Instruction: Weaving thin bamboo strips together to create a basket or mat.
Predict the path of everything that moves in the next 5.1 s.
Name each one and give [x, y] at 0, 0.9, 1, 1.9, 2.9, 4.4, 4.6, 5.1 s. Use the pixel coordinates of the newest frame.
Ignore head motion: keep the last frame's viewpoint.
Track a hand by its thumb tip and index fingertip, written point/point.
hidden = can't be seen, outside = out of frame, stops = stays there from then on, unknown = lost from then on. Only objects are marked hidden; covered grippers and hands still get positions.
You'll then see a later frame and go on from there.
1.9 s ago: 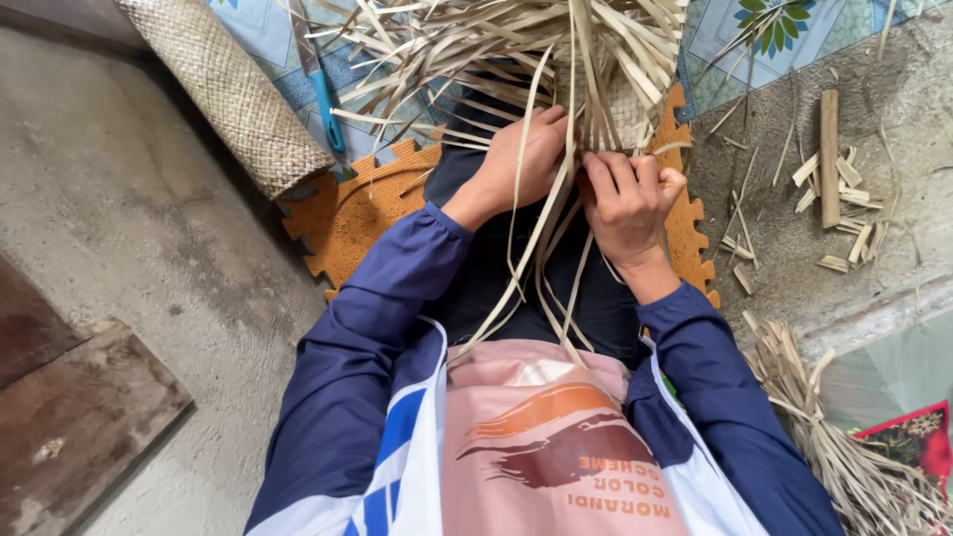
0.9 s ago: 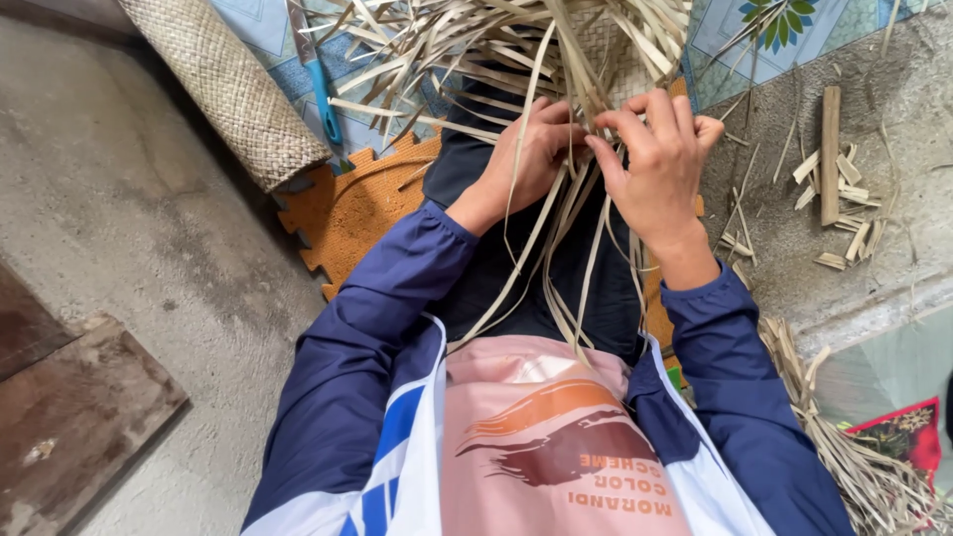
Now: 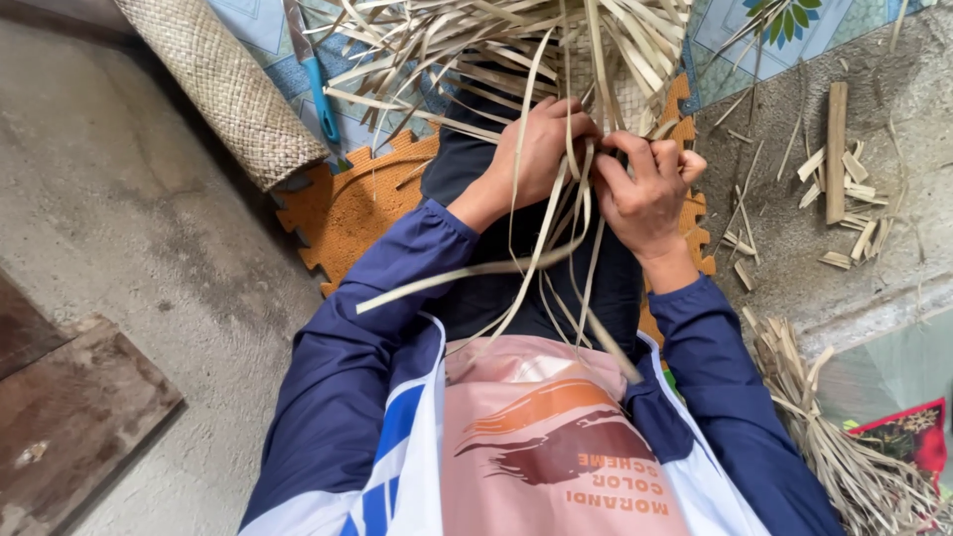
left hand: [588, 149]/[590, 135] [587, 150]/[597, 143] [580, 152]/[600, 140] [595, 148]/[598, 140] [594, 140]/[590, 138] [606, 145]/[599, 144] [600, 156]/[605, 132] [600, 157]/[603, 140]
right hand: [602, 156]/[600, 159] [613, 148]/[605, 144] [607, 142]/[602, 140] [617, 140]/[610, 150] [614, 137]/[609, 134] [616, 145]/[618, 145] [622, 148]/[612, 144] [627, 156]/[611, 159]

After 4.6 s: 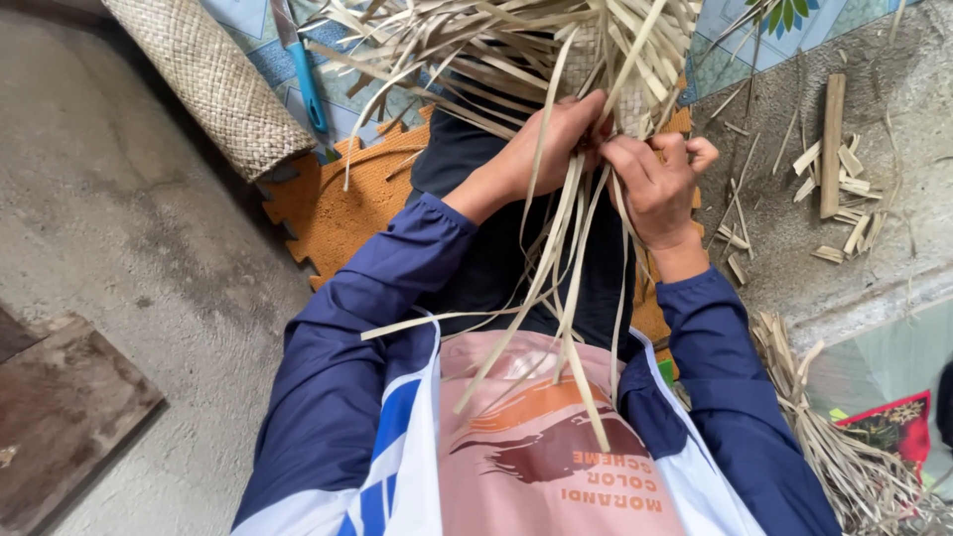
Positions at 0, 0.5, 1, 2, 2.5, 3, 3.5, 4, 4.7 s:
left hand: [592, 155]/[599, 132] [593, 156]/[597, 139] [601, 149]/[600, 129] [589, 140]/[586, 111] [598, 147]/[597, 104] [591, 136]/[603, 106] [601, 129]/[609, 86] [596, 148]/[606, 99] [588, 150]/[601, 110]
right hand: [614, 148]/[604, 144] [618, 156]/[603, 159] [612, 150]/[624, 137] [611, 151]/[613, 149] [599, 164]/[605, 159] [619, 159]/[613, 156] [609, 169]/[607, 159] [623, 142]/[622, 122] [623, 164]/[603, 149]

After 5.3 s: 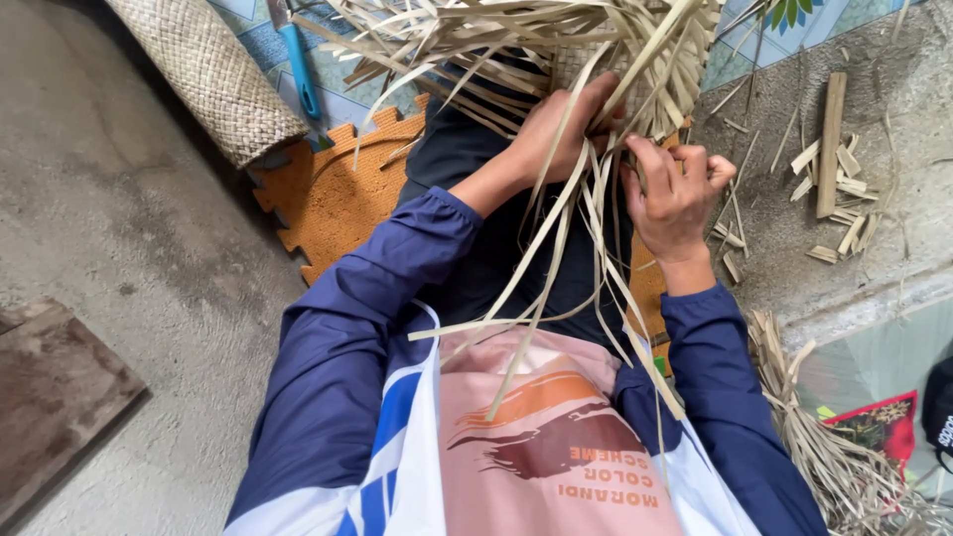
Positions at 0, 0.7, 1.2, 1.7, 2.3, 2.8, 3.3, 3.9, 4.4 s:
unfinished bamboo weaving with loose strips: [596, 46] [599, 39] [578, 23] [588, 40] [588, 66] [598, 67] [588, 97] [558, 134] [559, 133]
left hand: [606, 141]/[618, 87] [604, 149]/[623, 104] [570, 105]/[591, 107] [607, 134]/[604, 134] [602, 114]/[605, 119] [610, 107]/[612, 112] [620, 139]/[587, 116] [548, 201]/[537, 189] [538, 195]/[540, 176]
right hand: [634, 155]/[631, 135] [634, 141]/[654, 130] [561, 63]/[617, 51] [493, 242]/[570, 165] [568, 375]/[570, 371] outside [555, 196]/[554, 180] [567, 195]/[566, 189] [572, 188]/[570, 183]

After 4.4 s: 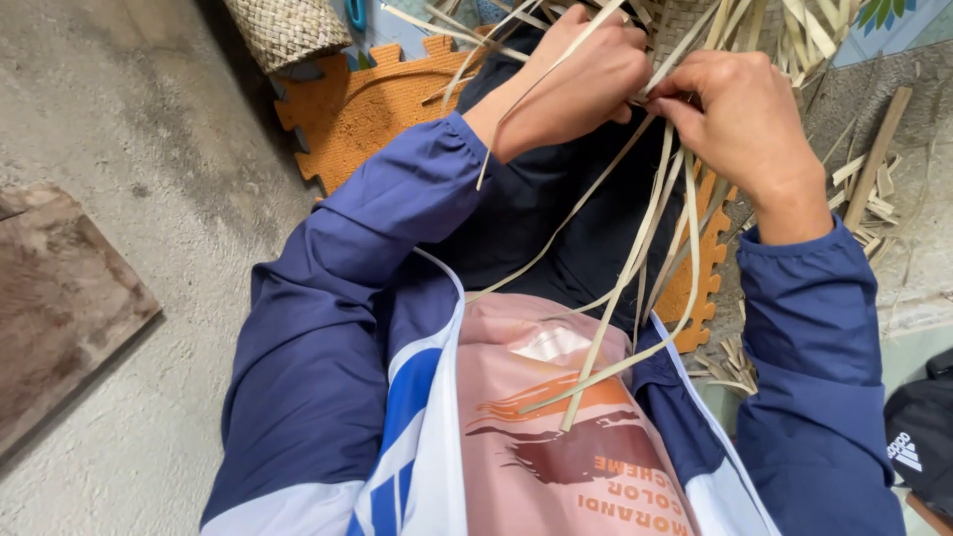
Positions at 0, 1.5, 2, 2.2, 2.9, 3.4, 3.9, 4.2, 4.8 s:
unfinished bamboo weaving with loose strips: [667, 22] outside outside outside outside outside outside outside outside
left hand: [619, 108]/[626, 83] [706, 84]/[712, 35] [731, 84]/[730, 82] [749, 73]/[755, 74] [598, 72]/outside [546, 43]/[563, 45] [703, 96]/[689, 89] [683, 69]/[667, 54] [652, 76]/[654, 67]
right hand: [667, 102]/[666, 95] [721, 111]/[779, 99] [763, 80]/[789, 64] [757, 82]/[793, 56] [771, 80]/[819, 65] [740, 91]/[730, 80] [730, 86]/[740, 81] [729, 86]/[736, 82] [688, 94]/[692, 96]

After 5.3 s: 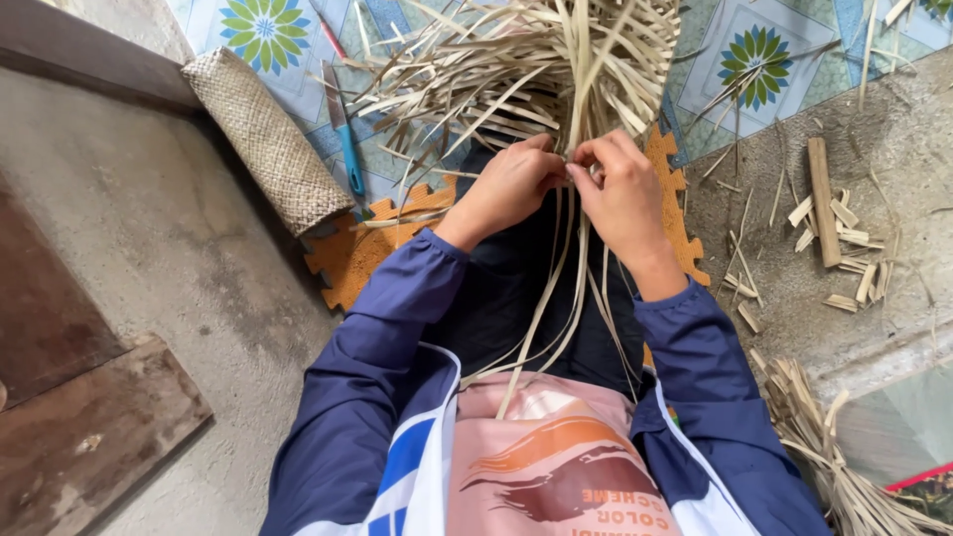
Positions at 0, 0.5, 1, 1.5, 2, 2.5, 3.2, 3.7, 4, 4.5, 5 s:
unfinished bamboo weaving with loose strips: [567, 74] [566, 84] [560, 85] [561, 85] [562, 79] [554, 84] [547, 79] [546, 77] [542, 75] [537, 70] [542, 78]
left hand: [556, 179]/[555, 181] [561, 169]/[559, 175] [565, 174]/[560, 174] [561, 177]/[557, 181] [570, 178]/[565, 177] [570, 176]/[565, 171] [568, 168]/[557, 170] [567, 170]/[558, 169] [576, 175]/[559, 176] [559, 164]/[570, 148] [562, 164]/[569, 166]
right hand: [569, 170]/[577, 160] [573, 195]/[568, 195] [577, 195]/[568, 191] [576, 187]/[571, 184] [585, 177]/[580, 180] [584, 172]/[596, 124] [574, 184]/[565, 170] [580, 181]/[575, 174] [571, 150]/[573, 149] [576, 144]/[579, 127] [574, 166]/[585, 175]

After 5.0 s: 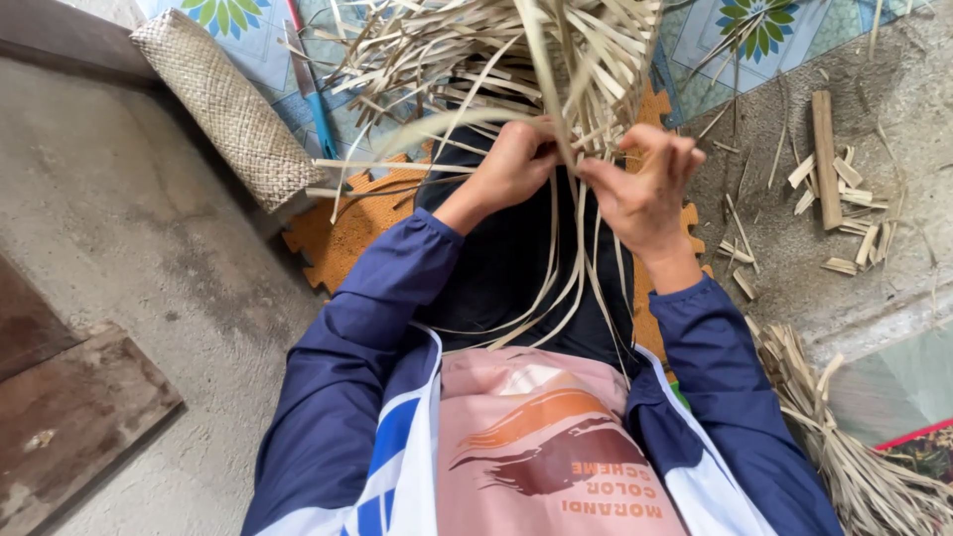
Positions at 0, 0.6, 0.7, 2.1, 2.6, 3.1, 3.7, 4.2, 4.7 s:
unfinished bamboo weaving with loose strips: [554, 63] [550, 69] [552, 71] [557, 77] [551, 74] [554, 76] [562, 77] stops
left hand: [568, 154]/[574, 157] [569, 168]/[563, 160] [571, 170]/[564, 161] [584, 172]/[572, 180] [584, 165]/[574, 175] [588, 167]/[574, 177] [602, 174]/[575, 185] [594, 167]/[601, 165] [607, 161]/[595, 166]
right hand: [579, 158]/[589, 168] [576, 167]/[585, 172] [578, 164]/[587, 173] [596, 156]/[596, 172] [582, 152]/[602, 148] [586, 174]/[593, 183] [590, 146]/[604, 159] [618, 151]/[621, 155] [612, 156]/[627, 182]

